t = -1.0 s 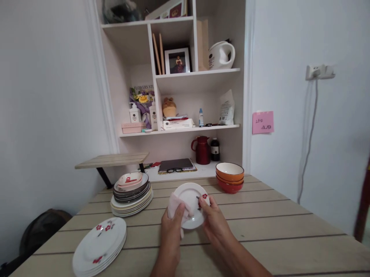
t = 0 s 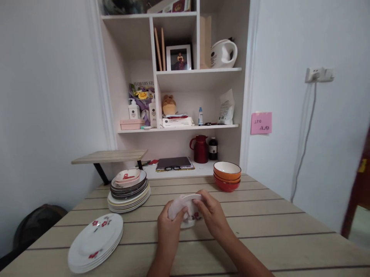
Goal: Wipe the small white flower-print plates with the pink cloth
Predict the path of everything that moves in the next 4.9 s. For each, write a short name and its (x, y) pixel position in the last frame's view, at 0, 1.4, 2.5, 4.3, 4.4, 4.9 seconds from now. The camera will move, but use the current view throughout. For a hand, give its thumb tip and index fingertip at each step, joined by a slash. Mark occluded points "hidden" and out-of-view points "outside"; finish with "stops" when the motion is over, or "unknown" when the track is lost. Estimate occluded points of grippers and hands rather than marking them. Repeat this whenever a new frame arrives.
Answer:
left hand: (185, 207)/(182, 204) (189, 208)/(185, 207) (179, 203)/(178, 205) (179, 202)/(178, 202) (178, 203)/(177, 202) (186, 211)/(184, 206)
right hand: (195, 200)/(197, 206) (195, 201)/(195, 203) (193, 199)/(193, 195) (196, 197)/(197, 195) (194, 197)/(193, 194) (196, 203)/(194, 199)

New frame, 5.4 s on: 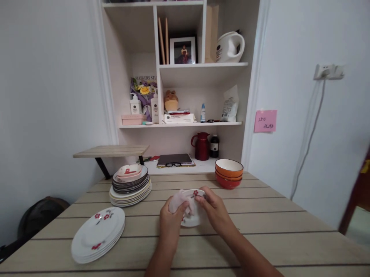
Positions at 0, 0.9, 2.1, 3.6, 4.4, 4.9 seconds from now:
right hand: (197, 197)/(198, 201) (195, 197)/(196, 188) (196, 194)/(196, 192) (194, 197)/(192, 193) (196, 200)/(200, 203) (199, 195)/(202, 197)

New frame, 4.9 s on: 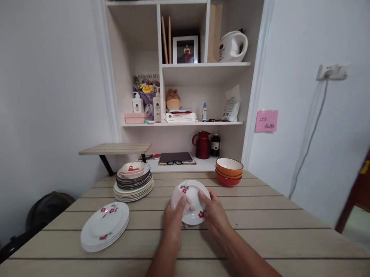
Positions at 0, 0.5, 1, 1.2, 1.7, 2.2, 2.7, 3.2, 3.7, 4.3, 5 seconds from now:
small white flower-print plate: (192, 202) (194, 205) (200, 213) (197, 212) (194, 203) (194, 203) (195, 209) (194, 205) (193, 203) (196, 210) (192, 200)
pink cloth: (179, 199) (182, 201) (185, 204) (183, 202) (181, 200) (180, 201) (183, 202) (181, 200) stops
right hand: (200, 191)/(203, 194) (197, 196)/(200, 195) (198, 197)/(204, 201) (197, 196)/(201, 201) (201, 190)/(202, 193) (201, 189)/(202, 186) (201, 190)/(201, 191) (199, 192)/(200, 193) (198, 195)/(199, 194) (197, 196)/(194, 197) (198, 191)/(193, 188)

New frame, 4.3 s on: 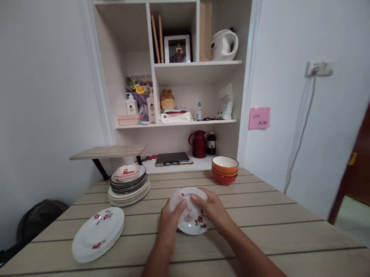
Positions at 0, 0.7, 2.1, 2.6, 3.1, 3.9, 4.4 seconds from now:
small white flower-print plate: (192, 211) (188, 201) (189, 207) (188, 200) (189, 200) (187, 199) (190, 206)
left hand: (186, 201)/(185, 198) (180, 199)/(180, 197) (183, 199)/(178, 190) (182, 199)/(181, 197) (188, 207)/(185, 200) (180, 198)/(180, 198) (188, 202)/(184, 200)
right hand: (192, 197)/(190, 198) (193, 191)/(190, 188) (193, 194)/(195, 197) (195, 190)/(195, 189) (194, 197)/(190, 195) (195, 190)/(198, 191) (193, 196)/(194, 195)

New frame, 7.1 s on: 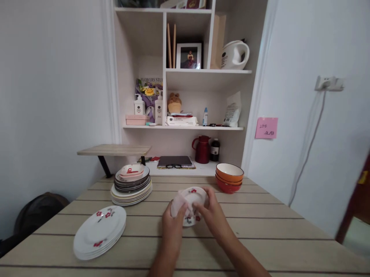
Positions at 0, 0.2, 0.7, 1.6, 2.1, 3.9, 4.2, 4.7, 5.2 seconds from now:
small white flower-print plate: (191, 206) (194, 202) (193, 205) (196, 202) (196, 202) (203, 206) (198, 208) (193, 204) (192, 202)
pink cloth: (179, 205) (185, 208) (179, 202) (185, 207) (183, 204) (194, 201) (186, 201) (179, 194) (177, 198)
left hand: (186, 204)/(183, 200) (190, 211)/(189, 203) (187, 201)/(183, 200) (189, 209)/(187, 203) (190, 203)/(187, 203) (204, 203)/(199, 197) (197, 204)/(193, 199) (187, 197)/(187, 195) (187, 200)/(185, 199)
right hand: (195, 202)/(198, 190) (199, 203)/(195, 195) (201, 194)/(201, 197) (201, 200)/(201, 204) (203, 192)/(202, 192) (206, 197)/(208, 194) (200, 195)/(201, 196) (201, 193)/(203, 198) (198, 195)/(200, 194)

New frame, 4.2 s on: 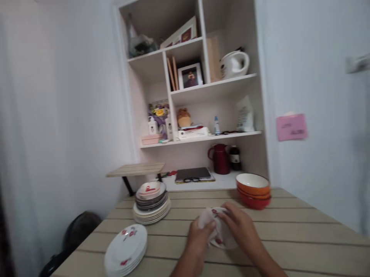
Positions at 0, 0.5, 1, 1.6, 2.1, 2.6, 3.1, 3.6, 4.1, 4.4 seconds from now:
small white flower-print plate: (221, 228) (214, 223) (213, 221) (216, 221) (213, 227) (214, 227) (213, 227) (213, 219) (217, 222) (214, 226)
pink cloth: (207, 219) (198, 212) (197, 216) (207, 224) (198, 219) (201, 220) (199, 218) (199, 219) (209, 228) (202, 223)
left hand: (219, 223)/(216, 217) (206, 216)/(207, 213) (206, 218)/(206, 217) (211, 228)/(209, 220) (205, 218)/(203, 216) (209, 222)/(205, 218) (208, 219)/(206, 216) (207, 219)/(206, 222) (209, 230)/(210, 223) (211, 223)/(208, 220)
right hand: (220, 212)/(222, 214) (220, 211)/(225, 216) (218, 213)/(221, 212) (222, 218)/(221, 221) (220, 214)/(226, 218) (219, 217)/(220, 214) (220, 214)/(221, 218) (221, 212)/(221, 208) (225, 220)/(219, 220) (222, 216)/(220, 218)

